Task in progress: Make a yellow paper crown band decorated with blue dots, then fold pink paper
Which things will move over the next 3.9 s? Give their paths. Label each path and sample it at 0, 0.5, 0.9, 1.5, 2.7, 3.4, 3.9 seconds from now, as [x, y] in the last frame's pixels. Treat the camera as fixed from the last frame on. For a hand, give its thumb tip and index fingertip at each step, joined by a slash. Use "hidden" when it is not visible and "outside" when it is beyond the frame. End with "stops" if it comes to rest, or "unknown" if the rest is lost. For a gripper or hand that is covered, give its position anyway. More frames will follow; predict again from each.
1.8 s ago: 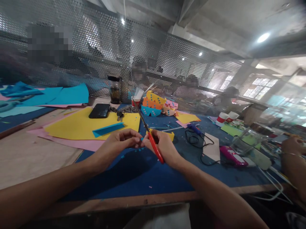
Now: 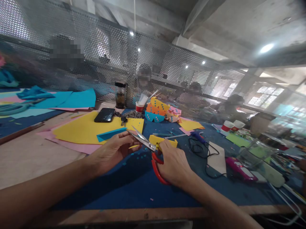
red and yellow handled scissors: [154, 150] [154, 150] [154, 150] [160, 146] [172, 125] [169, 128] [169, 128]
left hand: [140, 139]/[140, 136] [139, 140]/[139, 136] [140, 141]/[140, 136] [139, 137]/[138, 138] [142, 151]/[139, 152] [141, 146]/[145, 139] [128, 137]/[130, 130]
right hand: [156, 156]/[159, 153] [154, 157]/[158, 155] [156, 156]/[159, 154] [159, 150]/[164, 154] [171, 127]/[171, 123] [174, 114]/[173, 115] [172, 147]/[170, 148]

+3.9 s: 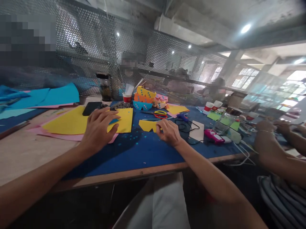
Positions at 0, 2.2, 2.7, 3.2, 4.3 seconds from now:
blue hot glue gun: [183, 118] hidden [182, 117] [195, 105] [164, 111]
right hand: [158, 126]/[156, 127] [184, 111]/[184, 111] [184, 119]/[186, 117] [194, 107]/[195, 108] [161, 115]/[159, 117]

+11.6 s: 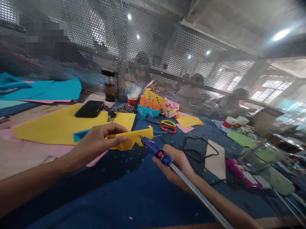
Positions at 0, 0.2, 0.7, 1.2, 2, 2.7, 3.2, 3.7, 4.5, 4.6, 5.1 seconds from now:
yellow paper crown band: [131, 139] [131, 138] [131, 139] [131, 138] [129, 137] [124, 128] [123, 127] [123, 128] [123, 127] [122, 128] [126, 136]
blue hot glue gun: [157, 152] [157, 152] [157, 152] [157, 152] [169, 141] [153, 155] [136, 161] [129, 163] [134, 159] [139, 156] [164, 145]
blue paper dot: hidden hidden hidden hidden hidden hidden hidden hidden hidden [107, 162] [138, 131]
left hand: [128, 137]/[127, 135] [129, 137]/[127, 135] [129, 137]/[127, 135] [129, 137]/[127, 135] [128, 134]/[126, 132] [118, 127]/[117, 124] [117, 127]/[116, 123] [117, 127]/[117, 123] [116, 127]/[117, 124] [116, 128]/[117, 125] [121, 136]/[121, 133]
right hand: [157, 161]/[165, 164] [158, 162]/[164, 164] [158, 162]/[164, 164] [158, 162]/[163, 163] [159, 152]/[156, 146] [149, 169]/[150, 167] [131, 180]/[136, 176] [124, 182]/[135, 175] [127, 180]/[131, 175] [132, 176]/[136, 171] [154, 156]/[156, 154]

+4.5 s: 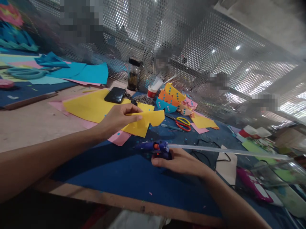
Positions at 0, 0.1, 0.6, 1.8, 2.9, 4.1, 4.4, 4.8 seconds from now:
yellow paper crown band: [147, 118] [147, 118] [150, 126] [152, 130] [151, 130] [150, 127] stops
blue hot glue gun: [156, 148] [161, 146] [184, 141] [175, 150] [173, 150] [176, 148] stops
blue paper dot: hidden [135, 145] [161, 124] [158, 128] [157, 128] [155, 125] stops
left hand: [143, 116]/[142, 114] [143, 117]/[142, 114] [147, 125]/[145, 122] [149, 128]/[147, 126] [149, 128]/[146, 125] [147, 124]/[144, 122] stops
right hand: [152, 163]/[152, 161] [157, 162]/[157, 158] [175, 149]/[174, 147] [171, 154]/[173, 152] [171, 156]/[173, 153] [171, 154]/[174, 155] [171, 154]/[176, 156] [172, 154]/[177, 156]

